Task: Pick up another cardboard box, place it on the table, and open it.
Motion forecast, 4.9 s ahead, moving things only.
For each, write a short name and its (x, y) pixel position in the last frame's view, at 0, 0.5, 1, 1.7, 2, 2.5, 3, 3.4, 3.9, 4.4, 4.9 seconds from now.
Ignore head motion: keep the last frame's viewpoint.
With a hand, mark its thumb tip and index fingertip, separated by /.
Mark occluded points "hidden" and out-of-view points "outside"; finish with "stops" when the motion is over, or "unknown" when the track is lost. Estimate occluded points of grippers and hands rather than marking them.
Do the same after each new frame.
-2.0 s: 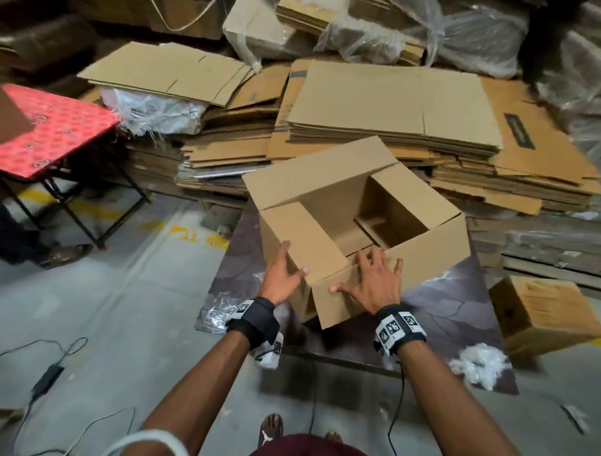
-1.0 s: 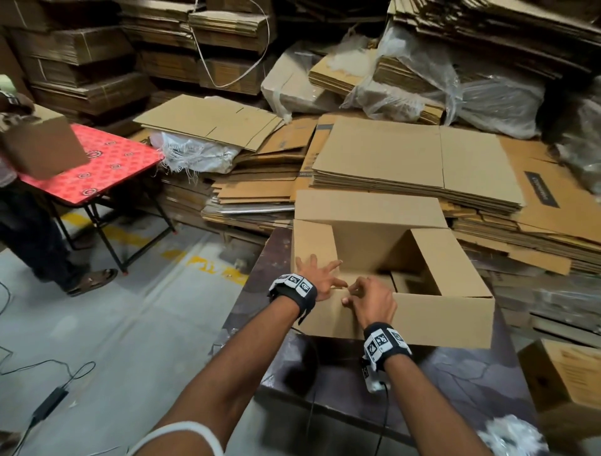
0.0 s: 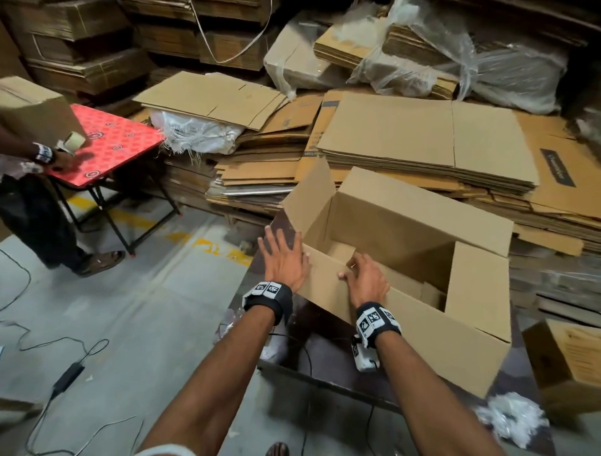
plain brown cardboard box: (394, 268) (390, 264) (378, 248) (400, 253) (403, 253) (400, 250) (406, 251) (407, 245) (397, 246) (395, 250) (399, 253)
left hand: (307, 254)/(297, 233) (311, 252)/(299, 241) (315, 266)/(314, 253) (399, 283)/(395, 275) (400, 284)/(393, 277) (399, 282)/(391, 274) (373, 329)/(396, 281) (364, 262)/(374, 246) (335, 270)/(309, 245) (331, 265)/(294, 236) (334, 245)/(329, 217)
right hand: (341, 271)/(348, 268) (351, 272)/(349, 265) (352, 273)/(351, 263) (458, 296)/(497, 283) (458, 298)/(507, 286) (458, 296)/(515, 286) (421, 344)/(423, 289) (451, 282)/(449, 256) (434, 304)/(478, 304) (442, 294)/(498, 301) (476, 289)/(491, 257)

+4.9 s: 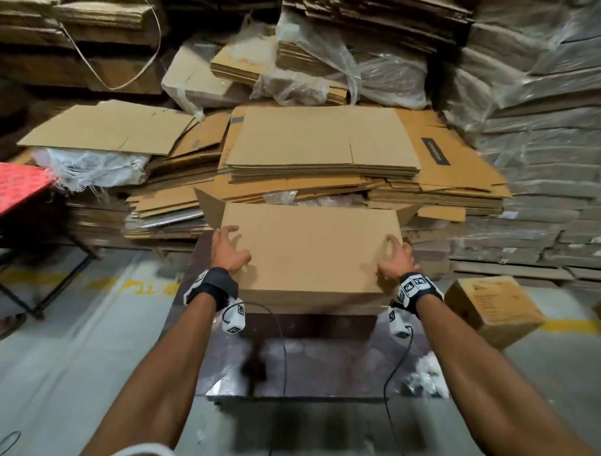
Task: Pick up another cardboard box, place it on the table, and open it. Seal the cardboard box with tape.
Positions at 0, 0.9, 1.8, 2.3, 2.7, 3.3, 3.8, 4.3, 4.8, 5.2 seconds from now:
plain brown cardboard box: (310, 252) (312, 253) (333, 284) (312, 279) (320, 261) (317, 258) stops
strip of clear packing tape: hidden (311, 262) (327, 260) (312, 252) (319, 241) stops
left hand: (247, 257)/(238, 231) (256, 269)/(213, 239) (253, 279)/(238, 267) (262, 287)/(232, 273) (253, 296)/(253, 285) (254, 276)/(253, 285) (256, 285)/(255, 297) (245, 284)/(245, 277) (249, 293)/(252, 289) (259, 276)/(253, 253)
right hand: (380, 269)/(388, 238) (368, 275)/(415, 239) (335, 264)/(351, 256) (314, 284)/(329, 253) (279, 285)/(280, 266) (281, 281)/(280, 274) (281, 285)/(279, 275) (276, 293)/(262, 265) (274, 287)/(266, 270) (270, 270)/(266, 272)

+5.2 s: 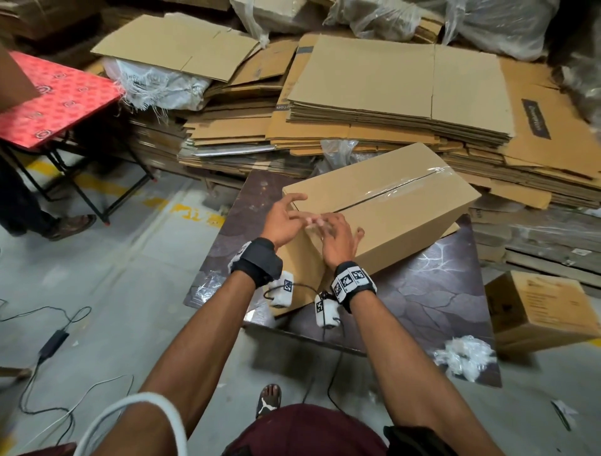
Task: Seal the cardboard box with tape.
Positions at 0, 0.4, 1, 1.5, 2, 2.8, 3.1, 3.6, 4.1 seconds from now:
plain brown cardboard box: (371, 216) (372, 217) (365, 228) (366, 230) (365, 228) (348, 225) (339, 224) (325, 219) (326, 217)
strip of clear packing tape: (376, 196) (379, 192) (374, 204) (370, 203) (382, 208) (397, 211) (412, 197) (411, 216) (427, 216)
left hand: (309, 223)/(307, 199) (338, 245)/(318, 203) (295, 255)/(295, 212) (309, 259)/(308, 201) (324, 261)/(328, 202) (333, 249)/(343, 198) (339, 254)/(356, 206) (322, 245)/(344, 204) (348, 250)/(376, 223)
right hand: (321, 219)/(316, 221) (346, 203)/(337, 208) (337, 218)/(331, 208) (336, 188)/(345, 186) (354, 216)/(346, 204) (367, 218)/(377, 209) (409, 186)/(405, 195) (405, 221)/(409, 206) (424, 223)/(424, 216)

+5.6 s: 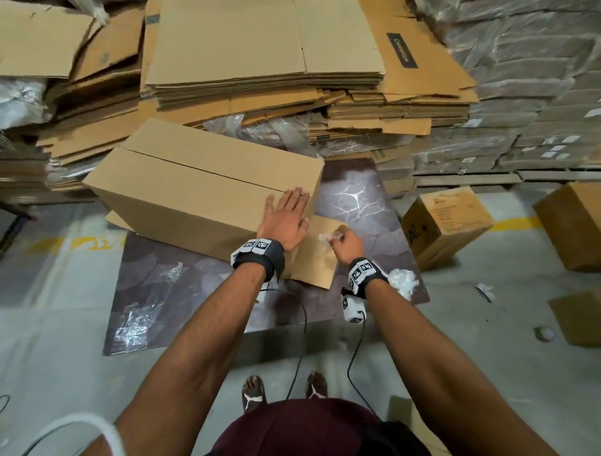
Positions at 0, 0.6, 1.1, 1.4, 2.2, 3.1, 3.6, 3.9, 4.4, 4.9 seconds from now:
plain brown cardboard box: (211, 193) (203, 195) (202, 195) (223, 210) (228, 204) (227, 208) (215, 212) (214, 213) (204, 200) (207, 193)
strip of clear packing tape: (328, 238) (397, 277) hidden hidden hidden hidden hidden hidden hidden hidden
left hand: (304, 219)/(305, 192) (304, 219)/(305, 191) (299, 230)/(305, 195) (266, 255)/(289, 223) (255, 251)/(250, 226) (219, 238)/(207, 240) (190, 280)/(196, 250) (234, 282)/(219, 257) (276, 249)/(257, 221) (249, 237)/(238, 225)
right hand: (327, 240)/(335, 240) (406, 282)/(406, 265) (374, 246)/(377, 247) (302, 234)/(308, 210) (321, 202)/(319, 194) (294, 221)/(304, 204) (265, 238)/(291, 214) (282, 228)/(298, 209) (294, 222)/(285, 220) (259, 218)/(259, 215)

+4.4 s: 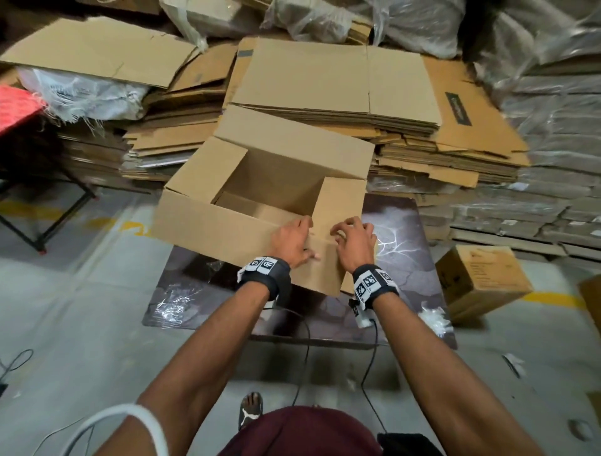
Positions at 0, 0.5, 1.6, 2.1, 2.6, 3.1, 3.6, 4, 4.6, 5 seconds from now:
plain brown cardboard box: (268, 202) (271, 197) (283, 196) (307, 196) (337, 195) (330, 195) (329, 192) stops
left hand: (321, 258)/(308, 230) (298, 243)/(289, 231) (317, 239)/(304, 230) (289, 238)/(281, 220) (300, 214)/(290, 217) (238, 203)/(206, 186) (265, 217)/(229, 201) (275, 232)/(275, 210) (279, 234)/(276, 215) (270, 233)/(231, 225)
right hand: (341, 238)/(333, 234) (310, 227)/(309, 226) (352, 237)/(374, 231) (384, 231)/(395, 219) (325, 232)/(326, 218) (329, 241)/(327, 218) (303, 245)/(328, 213) (329, 264)/(328, 216) (352, 221)/(359, 207) (373, 237)/(417, 239)

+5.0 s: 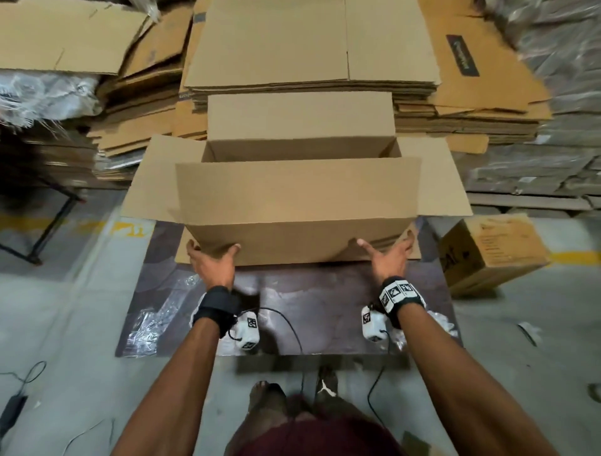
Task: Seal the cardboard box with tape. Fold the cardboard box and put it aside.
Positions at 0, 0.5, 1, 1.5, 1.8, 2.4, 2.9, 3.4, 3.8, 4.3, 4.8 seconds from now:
plain brown cardboard box: (300, 188) (287, 193) (286, 205) (277, 211) (253, 215) (249, 226) (245, 233) (243, 232) (238, 229) (225, 226) (228, 221)
left hand: (238, 246)/(192, 242) (219, 219)/(169, 202) (215, 191)/(207, 170) (270, 266)/(272, 215) (241, 278)/(261, 224) (179, 283)/(190, 264) (186, 301)/(194, 281) (192, 302)/(196, 291) (175, 265)/(183, 259) (156, 292)/(140, 205) (100, 166)/(107, 157)
right hand: (358, 240)/(411, 235) (352, 225)/(412, 200) (362, 194)/(390, 158) (343, 199)/(359, 186) (318, 203)/(333, 188) (250, 260)/(262, 241) (239, 305)/(249, 279) (245, 311)/(247, 279) (261, 274)/(258, 261) (268, 227)/(262, 210) (281, 169)/(278, 143)

